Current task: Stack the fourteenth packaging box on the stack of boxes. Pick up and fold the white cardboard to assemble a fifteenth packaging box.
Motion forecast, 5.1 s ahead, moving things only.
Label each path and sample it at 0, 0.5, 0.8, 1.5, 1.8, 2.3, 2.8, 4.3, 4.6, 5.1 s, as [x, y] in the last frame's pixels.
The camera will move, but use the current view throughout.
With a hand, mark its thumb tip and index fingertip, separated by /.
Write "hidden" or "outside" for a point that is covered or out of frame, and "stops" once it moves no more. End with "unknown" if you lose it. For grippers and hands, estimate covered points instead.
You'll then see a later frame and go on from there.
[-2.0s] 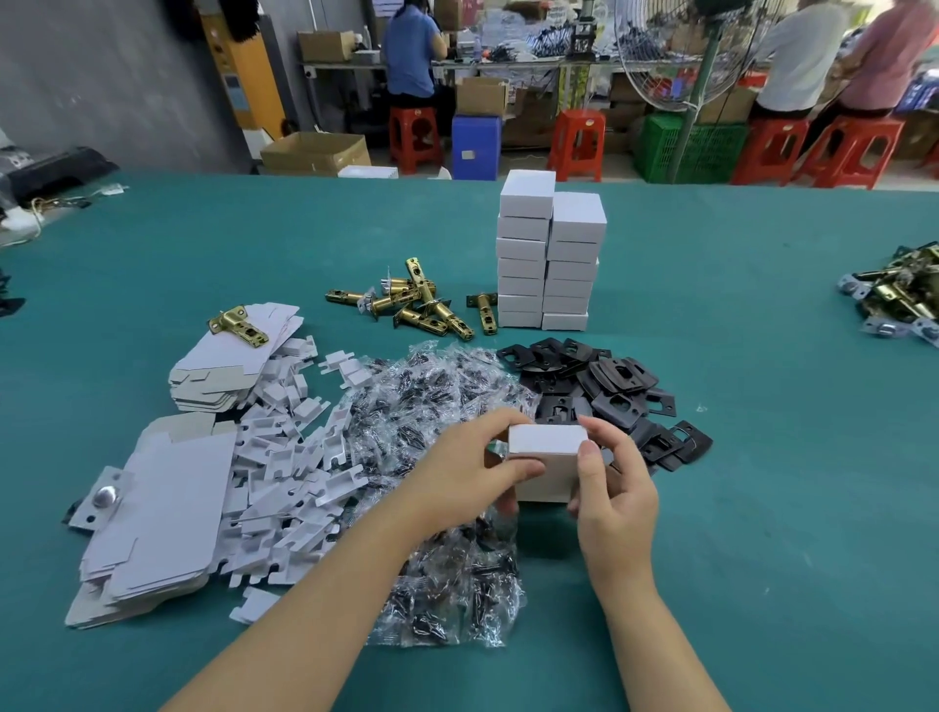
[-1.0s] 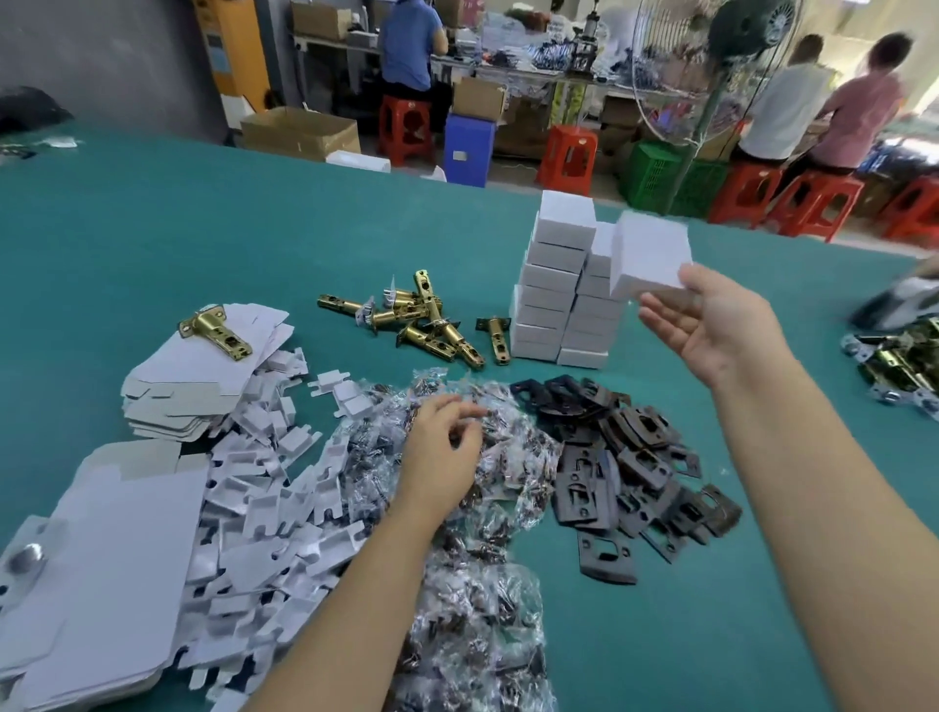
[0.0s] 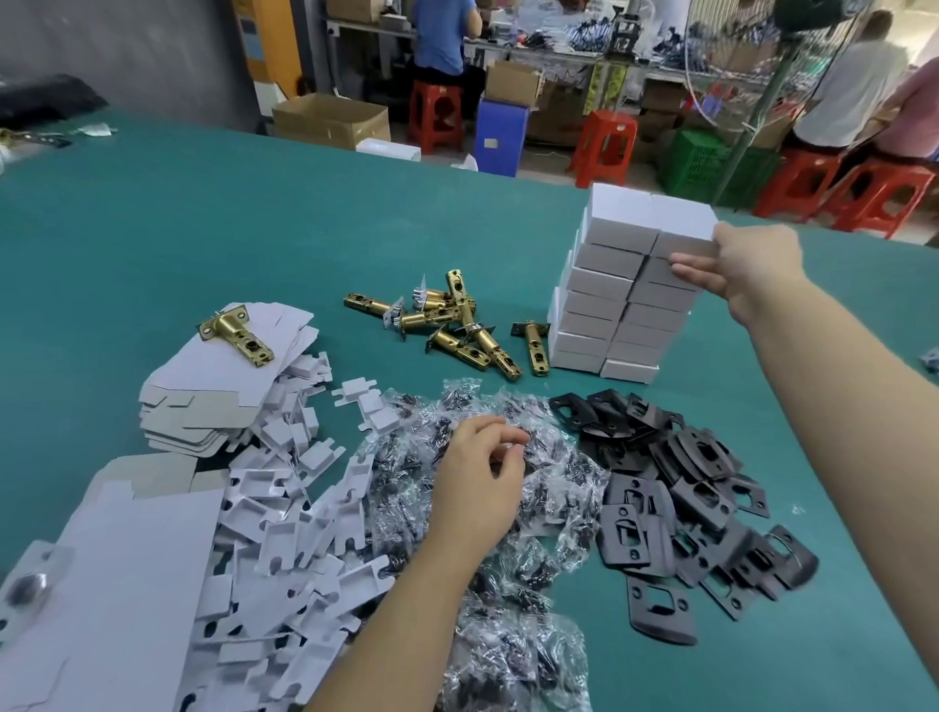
white folding cardboard box: [129, 587] [129, 587] [129, 587] [129, 587] [129, 587] [88, 557] [217, 473] [569, 566] [575, 548] [571, 527]
left hand: [517, 443]/[531, 436] [515, 441]/[529, 437] [542, 419]/[541, 421] [200, 527]/[200, 494] [191, 529]/[193, 501] [169, 530]/[188, 480] [158, 464]/[204, 398] [612, 514]/[520, 466] [613, 506]/[547, 473] [576, 474]/[532, 355]
right hand: [726, 243]/[724, 244] [518, 587]/[527, 524] [516, 594]/[530, 549] [540, 585]/[547, 557] [545, 583]/[546, 557] [549, 577]/[546, 555] [582, 566]/[573, 547] [607, 535]/[539, 482] [608, 535]/[540, 468] [600, 487]/[551, 464]

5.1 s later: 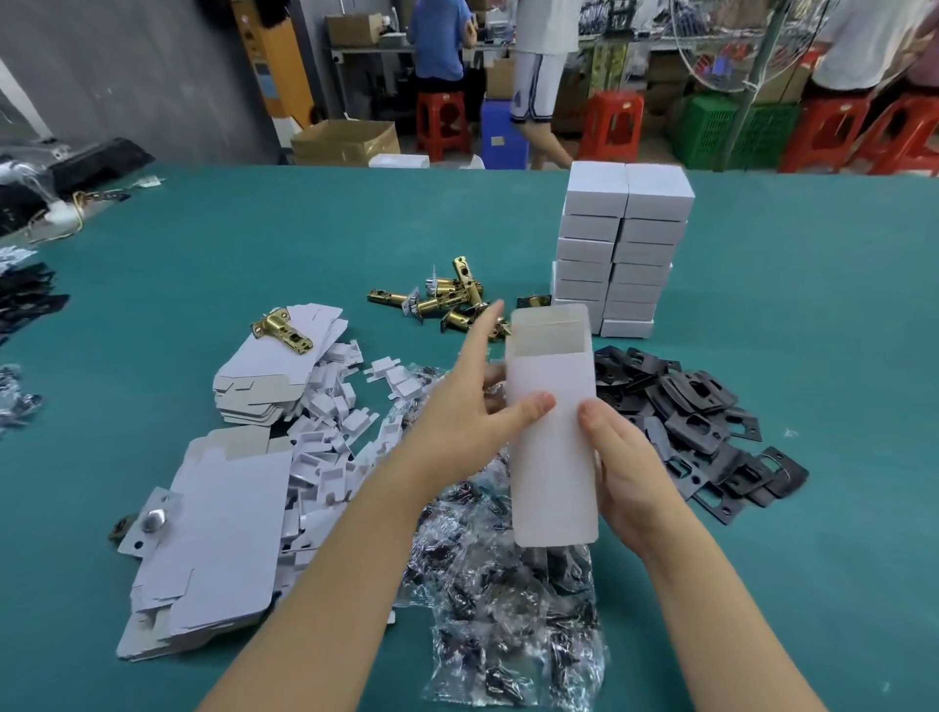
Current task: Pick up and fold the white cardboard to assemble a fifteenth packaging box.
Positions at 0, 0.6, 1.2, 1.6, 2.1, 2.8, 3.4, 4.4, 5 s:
white folding cardboard box: [553, 433] [552, 434] [553, 472] [542, 478] [554, 503] [551, 508] [541, 496] [551, 494] [559, 507]
left hand: [553, 391]/[511, 304] [518, 394]/[537, 381] [542, 421]/[532, 403] [531, 416]/[526, 381] [530, 416]/[531, 422] [529, 416]/[506, 390] [516, 415]/[518, 408] [506, 399]/[527, 395] [503, 414]/[525, 397]
right hand: [574, 399]/[541, 394] [567, 434]/[557, 409] [580, 436]/[584, 389] [572, 445]/[571, 412] [578, 442]/[564, 422] [575, 445]/[589, 401] [557, 449]/[558, 400] [557, 458]/[542, 417] [561, 467]/[539, 426]

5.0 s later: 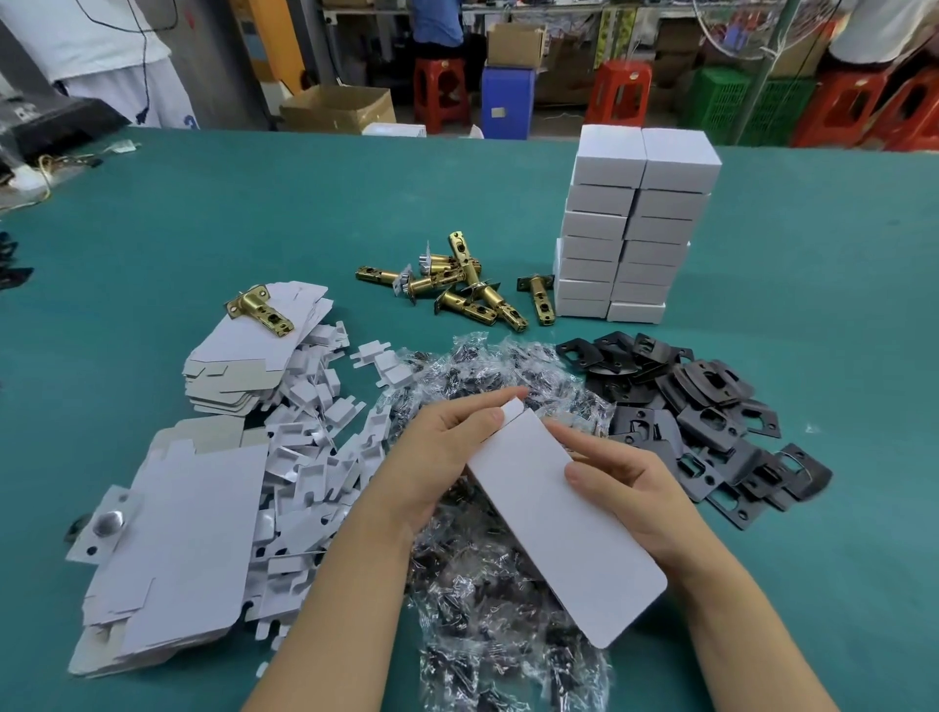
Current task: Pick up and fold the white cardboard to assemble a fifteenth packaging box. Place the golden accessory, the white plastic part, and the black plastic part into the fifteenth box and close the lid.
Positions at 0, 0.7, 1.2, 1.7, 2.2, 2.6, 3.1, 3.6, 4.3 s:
white folding cardboard box: [563, 517] [573, 517] [575, 502] [596, 469] [580, 417] [570, 417] [566, 412] [564, 414] [557, 435]
golden door latch: [503, 308] [503, 308] [503, 308] [503, 308] [503, 308] [503, 308] [518, 318] [494, 275] [573, 388]
left hand: [502, 409]/[527, 390] [522, 407]/[550, 387] [528, 411]/[549, 379] [519, 460]/[570, 408] [533, 451]/[554, 412] [499, 314]/[536, 296] [498, 320]/[531, 308] [506, 241]/[481, 238] [599, 336]/[563, 329]
right hand: [566, 470]/[542, 424] [564, 465]/[546, 421] [581, 456]/[558, 411] [600, 429]/[580, 404] [578, 440]/[580, 404] [573, 442]/[573, 405] [572, 441]/[570, 402] [570, 444]/[573, 395] [568, 451]/[568, 404]

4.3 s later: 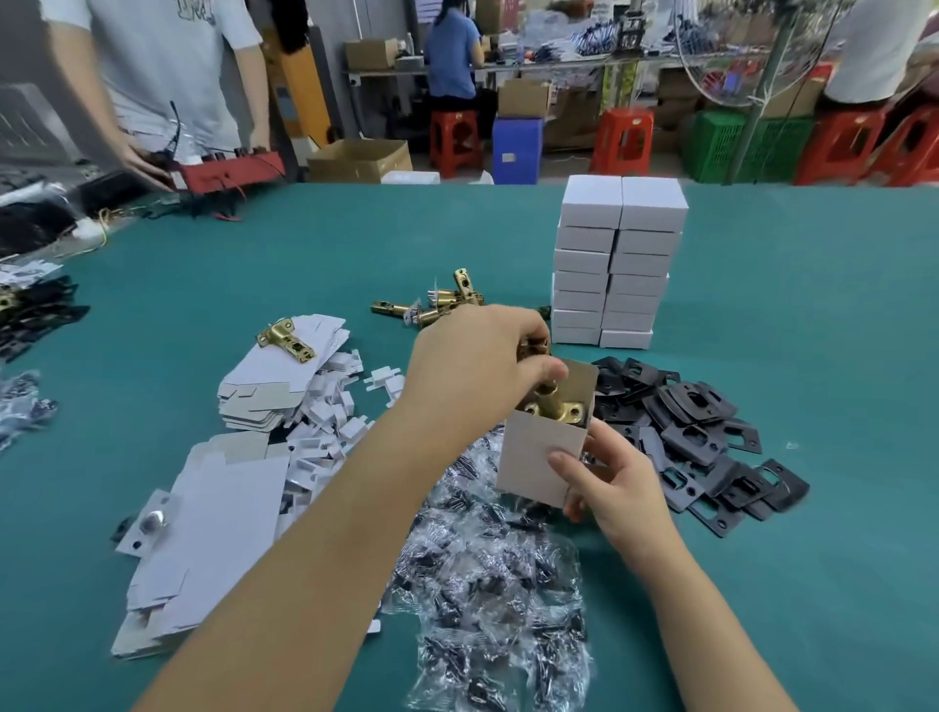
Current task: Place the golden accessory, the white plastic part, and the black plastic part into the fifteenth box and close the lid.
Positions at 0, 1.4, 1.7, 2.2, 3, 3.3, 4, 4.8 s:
white folding cardboard box: [543, 445] [544, 440] [543, 438] [542, 438] [543, 440] [542, 442] [544, 449] [514, 490]
small white plastic part: hidden hidden hidden [437, 330] [515, 342] [533, 378] hidden hidden
left hand: [570, 354]/[541, 349] [368, 375]/[399, 357] [363, 380]/[384, 372] [447, 335]/[439, 325] [499, 354]/[521, 329] [521, 380]/[542, 369] [560, 386]/[565, 397] [619, 355]/[644, 362]
right hand: [551, 458]/[554, 417] [547, 454]/[558, 410] [548, 454]/[558, 411] [545, 455]/[554, 414] [548, 455]/[554, 418] [546, 455]/[553, 416] [546, 453]/[552, 420] [514, 477]/[519, 454]

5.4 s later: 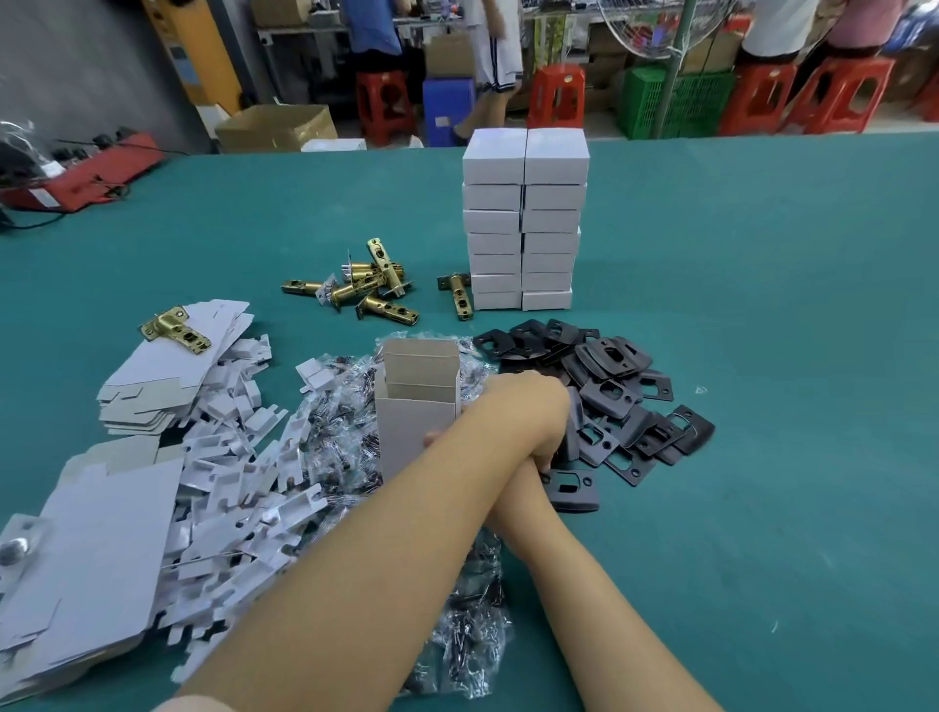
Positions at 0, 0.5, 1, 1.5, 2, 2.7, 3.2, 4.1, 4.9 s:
white folding cardboard box: [416, 419] [414, 386] [417, 435] [421, 449] [419, 459] [448, 410] [450, 411] [444, 417] [445, 422]
black plastic plate: [560, 430] [574, 424] [392, 360] [432, 399] hidden hidden hidden hidden hidden
small clear bag of screws: hidden hidden hidden hidden hidden [340, 447] [328, 450] [427, 344] [439, 362]

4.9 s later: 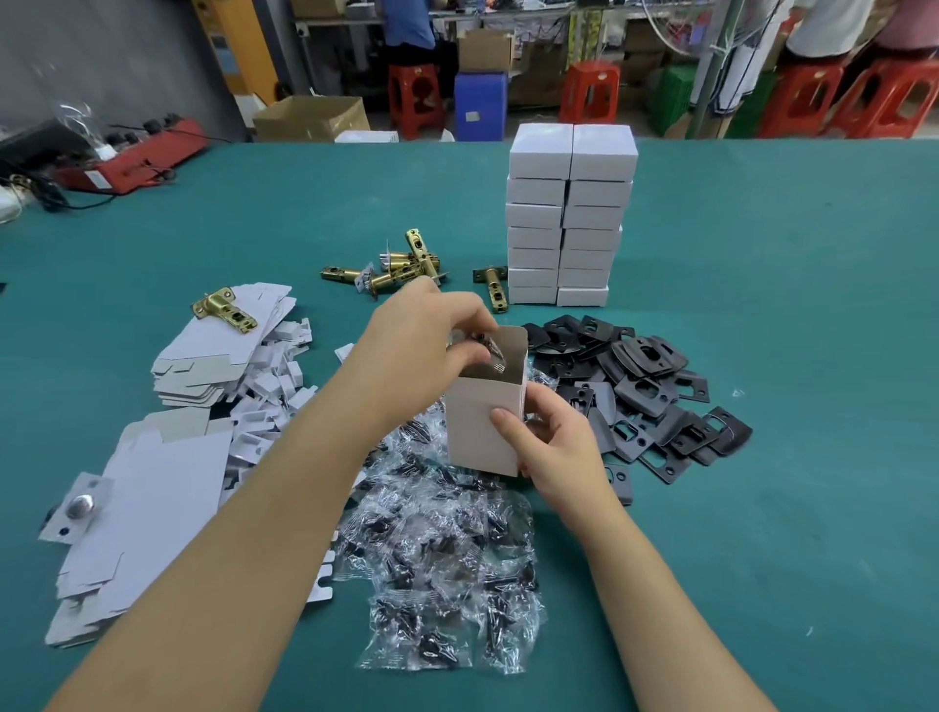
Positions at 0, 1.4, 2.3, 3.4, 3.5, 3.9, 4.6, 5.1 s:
white folding cardboard box: [486, 410] [489, 403] [490, 423] [488, 429] [488, 429] [490, 424] [542, 378] [528, 178]
left hand: [491, 345]/[499, 327] [420, 322]/[443, 299] [480, 383]/[503, 371] [483, 392]/[507, 371] [483, 402]/[505, 369] [478, 402]/[492, 370] [510, 392]/[491, 365] [496, 203]/[506, 217]
right hand: [492, 410]/[494, 387] [510, 411]/[509, 382] [512, 396]/[534, 366] [523, 395]/[516, 386] [523, 397]/[514, 387] [530, 391]/[527, 379] [553, 376]/[549, 350] [557, 372]/[535, 371]

